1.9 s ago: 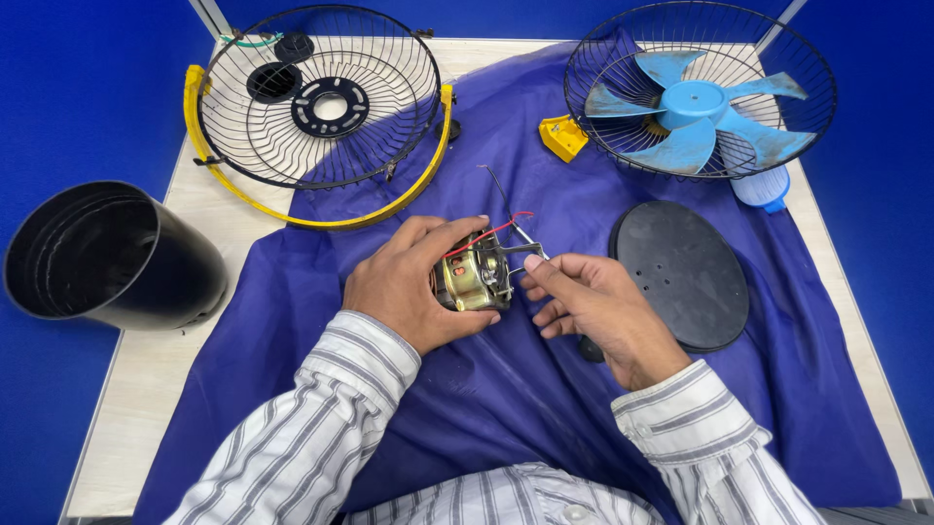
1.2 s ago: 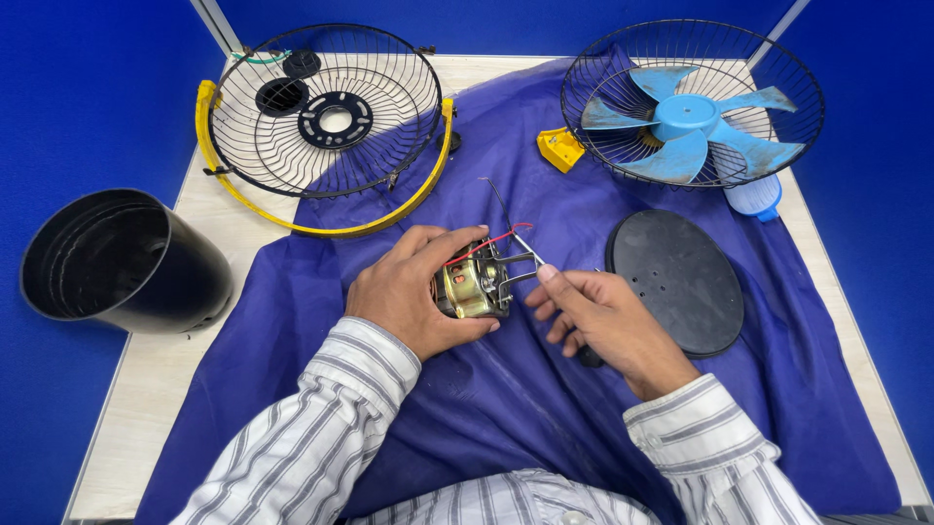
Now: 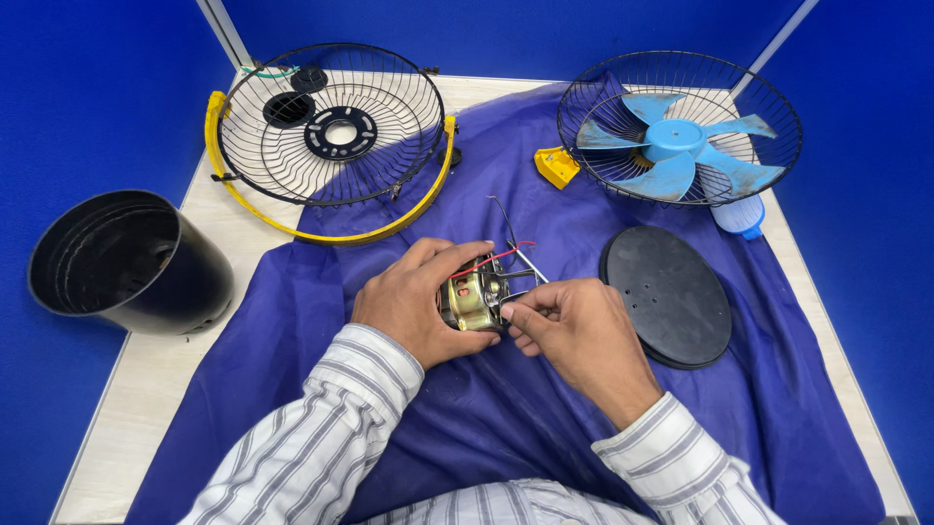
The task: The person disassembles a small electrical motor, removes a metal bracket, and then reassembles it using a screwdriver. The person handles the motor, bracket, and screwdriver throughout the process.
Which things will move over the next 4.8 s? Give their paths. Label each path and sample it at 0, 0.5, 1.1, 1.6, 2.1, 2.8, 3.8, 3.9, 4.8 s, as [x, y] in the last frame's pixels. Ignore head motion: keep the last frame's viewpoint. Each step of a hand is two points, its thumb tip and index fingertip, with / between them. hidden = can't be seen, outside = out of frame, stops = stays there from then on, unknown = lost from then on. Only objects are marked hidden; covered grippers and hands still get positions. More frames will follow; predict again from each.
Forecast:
brass-colored fan motor with wires: [471, 295] [473, 299] [473, 269] [457, 262] [481, 262] stops
black-handled screwdriver: [543, 280] [543, 280] [543, 280] [579, 340] [797, 143] [736, 172] [708, 166] [699, 160] [689, 179]
bent metal bracket: [518, 281] [522, 285] [513, 249] [467, 235] [508, 242] stops
small silver screw: [508, 312] [509, 316] [506, 286] [476, 272] [506, 278] stops
left hand: [489, 342]/[486, 247] [490, 345]/[485, 249] [505, 314]/[458, 218] [487, 303]/[418, 203] [512, 312]/[454, 208] stops
right hand: [506, 310]/[512, 317] [564, 326]/[594, 314] [607, 395]/[627, 351] [615, 377]/[625, 347] [878, 130]/[933, 39] [813, 125]/outside [766, 96]/outside [731, 70]/outside [690, 62]/outside

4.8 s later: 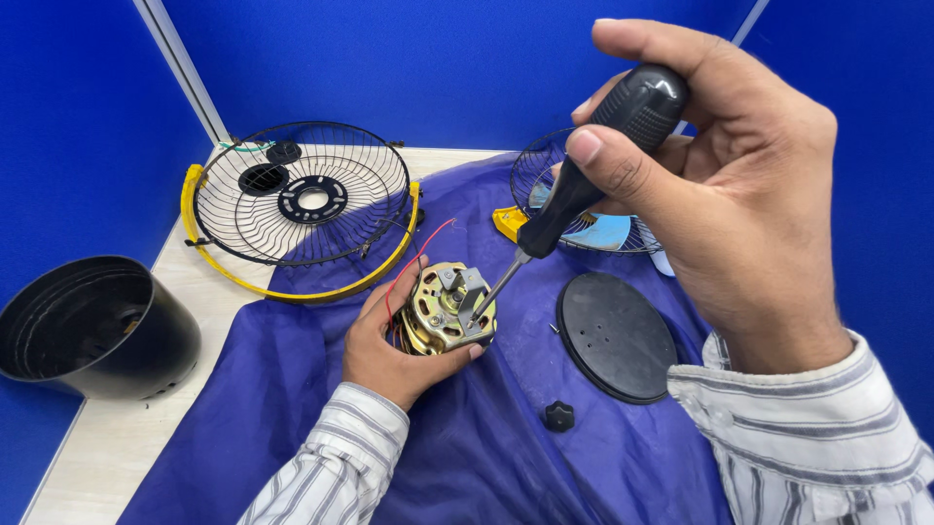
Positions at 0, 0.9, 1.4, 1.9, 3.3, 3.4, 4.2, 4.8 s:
brass-colored fan motor with wires: [445, 309] [438, 306] [430, 301] [428, 300] [431, 304] [426, 299] [429, 305] [421, 300]
black-handled screwdriver: [562, 209] [541, 216] [538, 208] [621, 239] [484, 308] stops
bent metal bracket: [473, 289] [468, 289] [455, 280] [448, 279] [454, 278] [461, 274] [457, 277] [449, 273]
small silver screw: [474, 319] [470, 317] [460, 309] [452, 307] hidden hidden hidden hidden
left hand: [477, 352]/[423, 260] [466, 353]/[420, 265] [462, 342]/[407, 257] [457, 337]/[397, 254] [460, 342]/[407, 257] [458, 336]/[396, 255] [462, 347]/[410, 259] [456, 334]/[396, 254]
right hand: [575, 144]/[601, 41] [550, 152]/[556, 84] [565, 161]/[567, 65] [687, 216]/[710, 191] [456, 323]/[460, 299] [456, 317]/[480, 294] [465, 320]/[466, 306] [449, 312]/[471, 311]

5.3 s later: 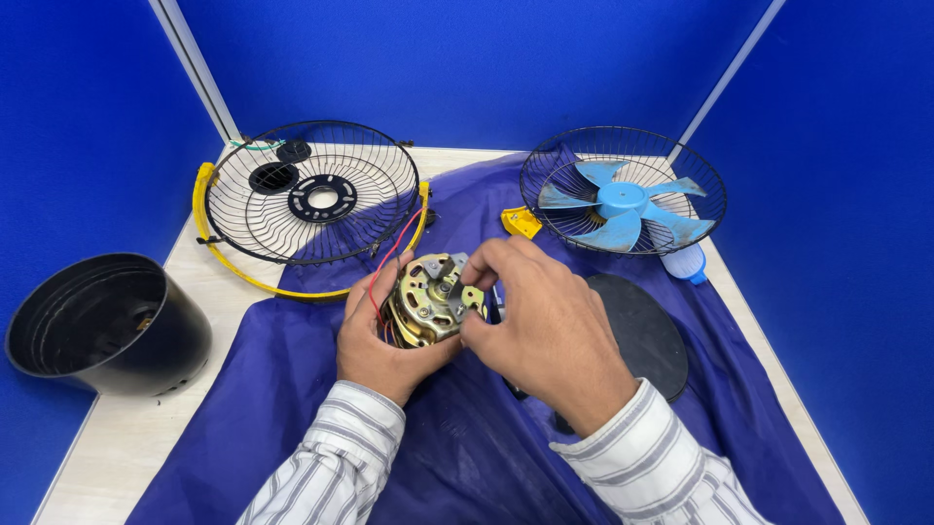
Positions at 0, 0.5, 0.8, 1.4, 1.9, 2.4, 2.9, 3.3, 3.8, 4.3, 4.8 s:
right hand: [462, 315]/[475, 291] [465, 321]/[469, 301] [458, 315]/[468, 305] [464, 315]/[485, 296] [464, 313]/[490, 308] [462, 313]/[482, 315] [462, 309]/[486, 316] [463, 302]/[480, 300] [472, 326]/[466, 311] [459, 316]/[480, 314] [485, 327]/[467, 325]

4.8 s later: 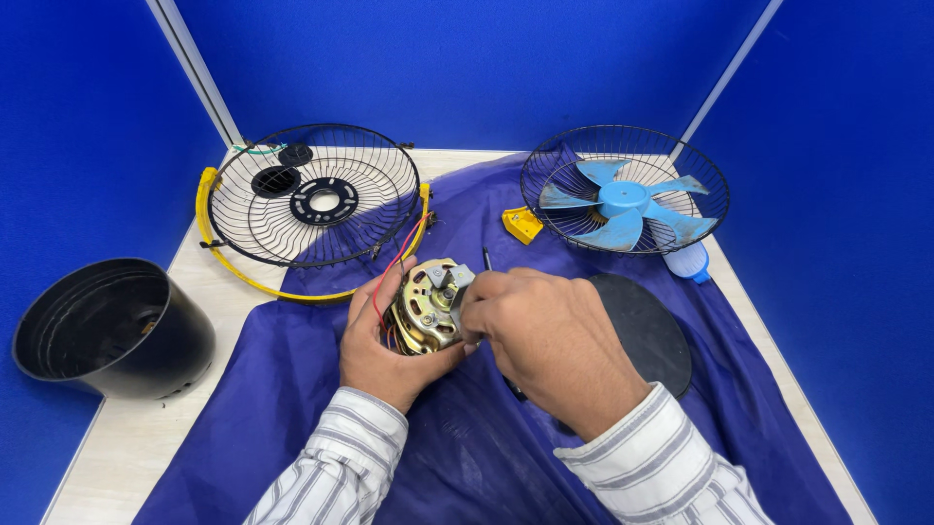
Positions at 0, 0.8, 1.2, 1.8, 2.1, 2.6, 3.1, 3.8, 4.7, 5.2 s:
brass-colored fan motor with wires: [432, 308] [432, 308] [435, 310] [437, 311] [434, 312] [431, 309] [431, 303] [443, 311] [453, 325] [442, 313]
bent metal bracket: [461, 280] [459, 280] [461, 281] [467, 282] [464, 283] [460, 276] [455, 280] [475, 290] [492, 280] [509, 225]
small silver screw: hidden hidden hidden hidden hidden hidden [536, 320] [534, 351] stops
small silver screw: hidden hidden hidden hidden hidden hidden [425, 270] [450, 276] [463, 287] [475, 223]
left hand: [470, 346]/[408, 259] [466, 343]/[405, 262] [469, 349]/[416, 263] [473, 353]/[415, 263] [473, 354]/[414, 265] [466, 348]/[404, 264] [461, 342]/[396, 261] [474, 356]/[416, 265] [482, 373]/[434, 279] [473, 359]/[415, 267]
right hand: [485, 328]/[467, 326] [467, 327]/[463, 318] [471, 324]/[471, 323] [475, 327]/[473, 320] [477, 313]/[474, 312] [476, 321]/[471, 313] [539, 331]/[543, 314] [510, 256]/[510, 246] [482, 290]/[472, 265] [514, 236]/[504, 214]

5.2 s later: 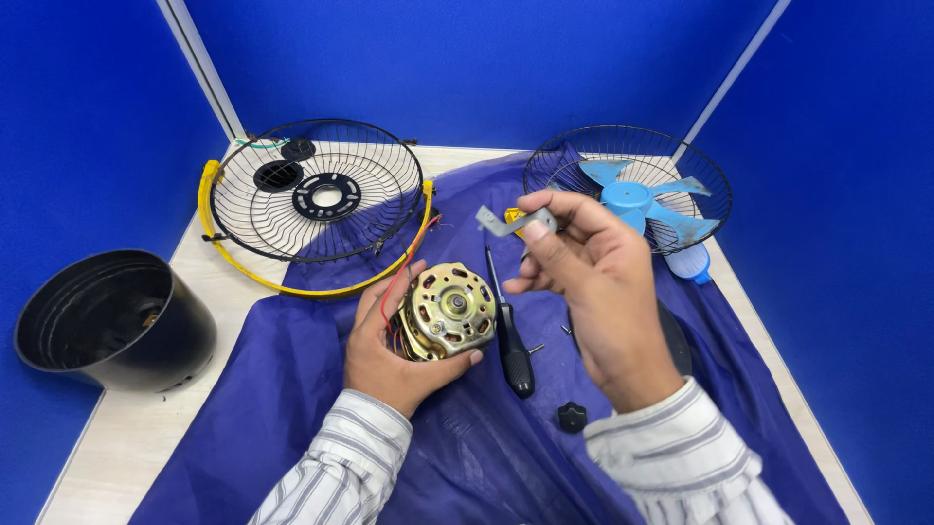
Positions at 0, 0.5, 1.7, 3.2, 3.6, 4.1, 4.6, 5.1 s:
brass-colored fan motor with wires: [445, 311] [430, 305] [394, 315] [499, 321] [445, 334] [425, 343] [441, 336] [441, 336]
bent metal bracket: [517, 223] [541, 295] [544, 316] [544, 316] [544, 316] [544, 316] [544, 316] [541, 302]
small silver screw: [483, 220] [523, 292] [531, 292] [531, 292] [531, 292] [531, 292] [531, 292] [536, 307]
left hand: [476, 357]/[419, 264] [461, 348]/[403, 266] [389, 316]/[365, 286] [369, 370]/[401, 375] [370, 368]/[466, 414] [398, 402]/[473, 464] [399, 384]/[393, 380] [453, 355]/[382, 277]
right hand: [520, 234]/[510, 212] [544, 303]/[538, 288] [552, 401]/[551, 370] [520, 276]/[515, 264] [461, 295]/[453, 284] [430, 313]/[426, 299] [529, 331]/[538, 284] [541, 321]/[552, 283]

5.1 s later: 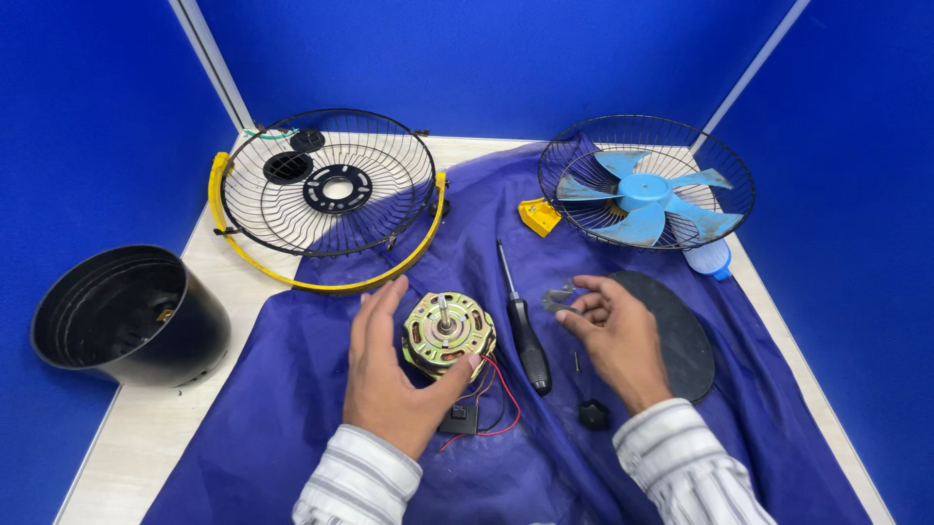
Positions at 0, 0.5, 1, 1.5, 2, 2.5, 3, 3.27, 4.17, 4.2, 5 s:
bent metal bracket: [560, 299] [556, 371] [549, 402] [535, 446] [584, 435] [670, 429] [674, 425] [686, 424] [622, 383] [623, 382] [631, 354]
small silver screw: [555, 305] [564, 330] [556, 355] [537, 393] [509, 411] [492, 404] [432, 378] [495, 372] [598, 386] [599, 383] [569, 324]
left hand: [469, 357]/[396, 277] [537, 349]/[531, 317] [532, 368]/[538, 360] [522, 418]/[532, 407] [496, 425]/[512, 416] [484, 423]/[489, 416] [418, 388]/[427, 388] [484, 368]/[489, 371] [584, 385]/[586, 375] [584, 385]/[587, 375] [554, 342]/[550, 327]
right hand: [559, 319]/[572, 279] [576, 396]/[582, 336] [575, 428]/[574, 399] [566, 472]/[564, 456] [611, 462]/[614, 441] [682, 443]/[680, 415] [685, 441]/[687, 413] [695, 441]/[699, 419] [647, 409]/[624, 368] [647, 410]/[622, 367] [654, 382]/[603, 353]

